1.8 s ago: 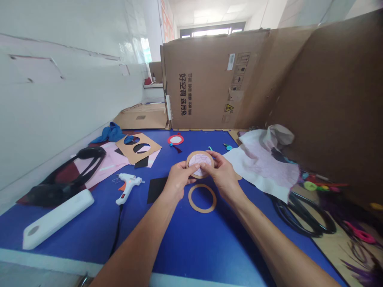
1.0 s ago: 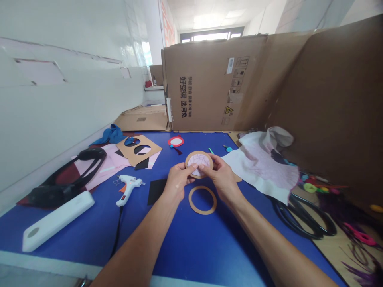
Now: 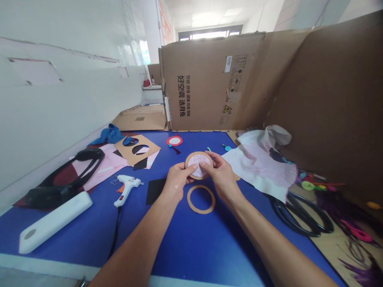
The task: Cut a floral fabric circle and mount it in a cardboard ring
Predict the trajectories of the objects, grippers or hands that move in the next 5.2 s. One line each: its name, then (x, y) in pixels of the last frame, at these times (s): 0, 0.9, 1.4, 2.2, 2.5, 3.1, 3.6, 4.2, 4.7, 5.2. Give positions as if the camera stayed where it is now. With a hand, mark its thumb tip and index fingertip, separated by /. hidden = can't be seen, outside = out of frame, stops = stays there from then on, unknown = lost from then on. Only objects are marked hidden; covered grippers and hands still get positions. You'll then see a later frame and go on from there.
right hand: (200, 161)/(204, 153) (199, 162)/(205, 152) (201, 162)/(206, 152) (200, 162)/(204, 154) (198, 166)/(202, 156) (196, 168)/(198, 159) (194, 170)/(197, 161) (195, 169)/(199, 161) (196, 168)/(199, 159) (201, 162)/(204, 156)

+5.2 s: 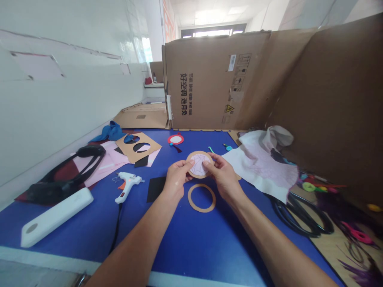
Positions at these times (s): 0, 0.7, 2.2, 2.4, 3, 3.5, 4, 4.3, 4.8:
floral fabric circle with cardboard rim: (199, 164) (199, 162) (198, 163) (198, 163) (201, 166) (201, 167) (191, 162) (188, 163) (187, 162)
left hand: (197, 159)/(193, 166) (198, 161)/(196, 164) (192, 161)/(193, 164) (192, 161)/(192, 164) (197, 161)/(194, 167) (196, 163)/(193, 167) (185, 159)/(186, 159) (179, 159)/(183, 155) (179, 159)/(183, 156)
right hand: (203, 161)/(205, 155) (201, 163)/(204, 156) (201, 164)/(205, 158) (200, 164)/(204, 158) (202, 164)/(207, 156) (204, 162)/(208, 156) (208, 166)/(208, 160) (204, 189)/(206, 184) (205, 191)/(204, 188)

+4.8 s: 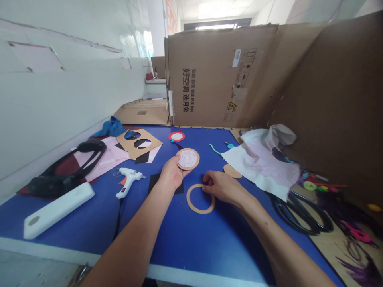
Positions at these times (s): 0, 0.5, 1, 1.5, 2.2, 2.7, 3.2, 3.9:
floral fabric circle with cardboard rim: (188, 159) (188, 159) (188, 158) (187, 158) (188, 160) (194, 161) (191, 160) (200, 160)
plain cardboard ring: (200, 199) (203, 200) (202, 200) (203, 196) (202, 196) (204, 153) (191, 159) (200, 160)
left hand: (180, 156)/(183, 152) (180, 156)/(183, 153) (180, 156)/(184, 152) (179, 155)/(182, 151) (181, 156)/(184, 153) (186, 157)/(190, 153) (189, 158)/(189, 154) (193, 152)/(197, 155)
right hand: (206, 188)/(204, 185) (207, 187)/(207, 187) (203, 222)/(207, 213) (212, 182)/(210, 185) (210, 186)/(208, 183) (215, 159)/(209, 161) (208, 169)/(198, 168) (208, 157)/(209, 162)

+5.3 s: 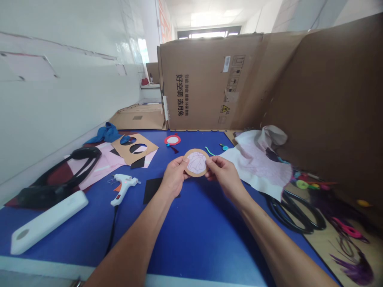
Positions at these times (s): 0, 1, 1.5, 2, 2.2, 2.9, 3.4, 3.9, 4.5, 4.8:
floral fabric circle with cardboard rim: (196, 163) (196, 164) (193, 162) (189, 164) (189, 165) (187, 167) (189, 166) (188, 164) (193, 164) (193, 164)
left hand: (192, 157)/(194, 158) (190, 157)/(196, 158) (191, 161)/(192, 157) (190, 163)/(188, 156) (186, 159)/(187, 155) (181, 161)/(186, 156) (182, 160)/(186, 156) (183, 161)/(184, 155) (188, 160)/(189, 154) (190, 161)/(189, 154)
right hand: (204, 159)/(205, 164) (204, 159)/(205, 164) (199, 164)/(203, 163) (195, 169)/(202, 167) (196, 168)/(201, 167) (208, 158)/(211, 161) (200, 171)/(196, 170) (205, 163)/(204, 159) (202, 161)/(204, 165) (202, 161)/(204, 165)

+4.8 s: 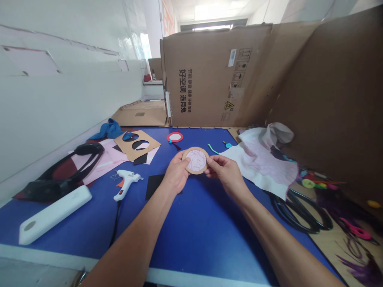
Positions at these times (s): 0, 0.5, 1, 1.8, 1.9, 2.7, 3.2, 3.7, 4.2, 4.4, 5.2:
left hand: (192, 158)/(192, 151) (195, 159)/(196, 153) (196, 160)/(198, 155) (194, 156)/(196, 157) (195, 157)/(196, 158) (196, 157)/(196, 159) (196, 160)/(196, 157) (196, 158)/(193, 155) (198, 160)/(195, 156) stops

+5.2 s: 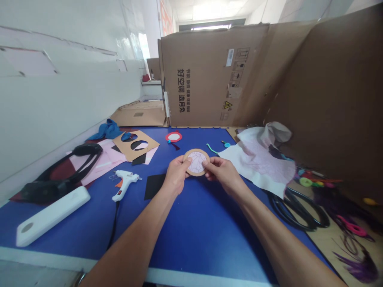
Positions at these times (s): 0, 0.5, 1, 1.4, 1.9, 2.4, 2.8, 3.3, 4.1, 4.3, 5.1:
left hand: (195, 156)/(196, 157) (197, 161)/(196, 157) (197, 161)/(196, 157) (192, 158)/(190, 154) (193, 159)/(190, 155) (198, 161)/(194, 156) (196, 160)/(192, 154) (188, 154)/(191, 154) (182, 156)/(190, 152) (184, 156)/(191, 153) (181, 153)/(191, 154)
right hand: (199, 161)/(204, 166) (202, 157)/(205, 164) (202, 158)/(205, 164) (198, 164)/(204, 166) (201, 163)/(203, 164) (201, 161)/(205, 165) (199, 164)/(203, 165) (200, 162)/(205, 164) (192, 175)/(193, 168) (194, 174)/(193, 171) (194, 172)/(194, 171)

